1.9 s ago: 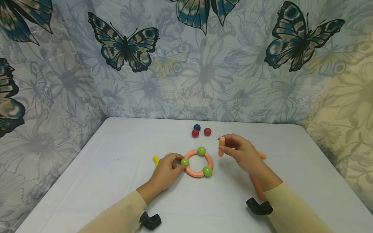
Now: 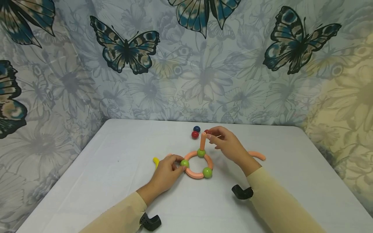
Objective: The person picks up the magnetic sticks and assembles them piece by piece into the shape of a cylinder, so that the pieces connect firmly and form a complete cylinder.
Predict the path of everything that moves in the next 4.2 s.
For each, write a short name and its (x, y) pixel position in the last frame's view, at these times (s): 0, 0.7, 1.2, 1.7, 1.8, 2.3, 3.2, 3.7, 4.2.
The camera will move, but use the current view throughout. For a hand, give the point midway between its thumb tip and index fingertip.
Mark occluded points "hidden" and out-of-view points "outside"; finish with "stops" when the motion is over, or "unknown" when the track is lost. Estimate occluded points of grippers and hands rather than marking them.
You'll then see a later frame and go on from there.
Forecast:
straight peach magnetic stick: hidden (264, 187) (264, 187) (264, 187) (264, 187) (264, 188) (267, 174) (258, 168) (247, 166)
right hand: (212, 134) (240, 139) (259, 149) (267, 162) (267, 165) (264, 173) (267, 170) (262, 163) (251, 165)

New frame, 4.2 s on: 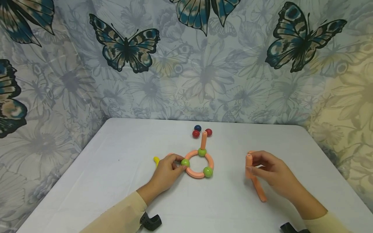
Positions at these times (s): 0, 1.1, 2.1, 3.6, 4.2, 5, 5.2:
straight peach magnetic stick: (249, 166) (199, 157) (185, 152) stops
right hand: (253, 164) (203, 155) (190, 150) (254, 152) (257, 162) (256, 179) (256, 177)

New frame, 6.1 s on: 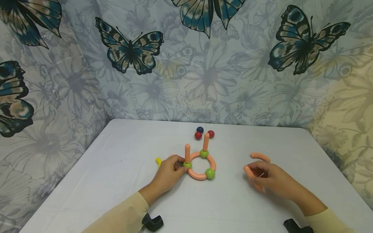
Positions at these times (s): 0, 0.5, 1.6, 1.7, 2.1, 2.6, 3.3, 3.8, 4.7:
straight peach magnetic stick: (254, 179) (237, 172) (212, 163) stops
right hand: (253, 174) (240, 169) (216, 162) (215, 163) (214, 166) (215, 165) (222, 139) (218, 134) (211, 135)

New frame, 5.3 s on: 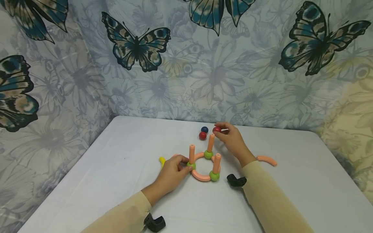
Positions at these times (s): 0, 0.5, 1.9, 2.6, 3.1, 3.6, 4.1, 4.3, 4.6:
red magnetic ball: (202, 136) (202, 136) (202, 136) (202, 136) (202, 136) (202, 136) (203, 140) (204, 141) (214, 139)
right hand: (220, 128) (219, 127) (216, 129) (221, 121) (214, 131) (206, 133) (205, 140) (207, 140) (215, 141)

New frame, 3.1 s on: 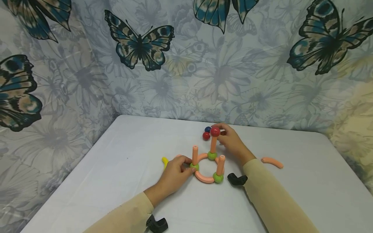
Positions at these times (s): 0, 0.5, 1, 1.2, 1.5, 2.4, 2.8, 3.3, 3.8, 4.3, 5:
red magnetic ball: (206, 136) (206, 136) (206, 140) (207, 141) (218, 140) (234, 130) (214, 140) (199, 143) (197, 144) stops
right hand: (218, 131) (210, 134) (209, 140) (211, 141) (219, 141) (238, 129) (218, 141) (202, 146) (199, 144) (212, 128) (234, 110)

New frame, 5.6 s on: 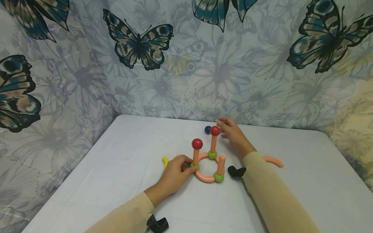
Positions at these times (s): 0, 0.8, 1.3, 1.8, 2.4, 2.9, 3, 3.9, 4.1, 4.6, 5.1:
blue magnetic ball: (207, 130) (208, 130) (221, 131) (224, 129) (237, 134) (230, 143) (229, 147) (226, 152) stops
left hand: (200, 167) (199, 167) (199, 167) (199, 167) (200, 167) (199, 168) (200, 167) (200, 167) (200, 167) (198, 160) (177, 142)
right hand: (222, 120) (212, 132) (218, 132) (226, 130) (237, 134) (233, 144) (232, 147) (228, 154) (227, 157) (223, 174) (223, 177)

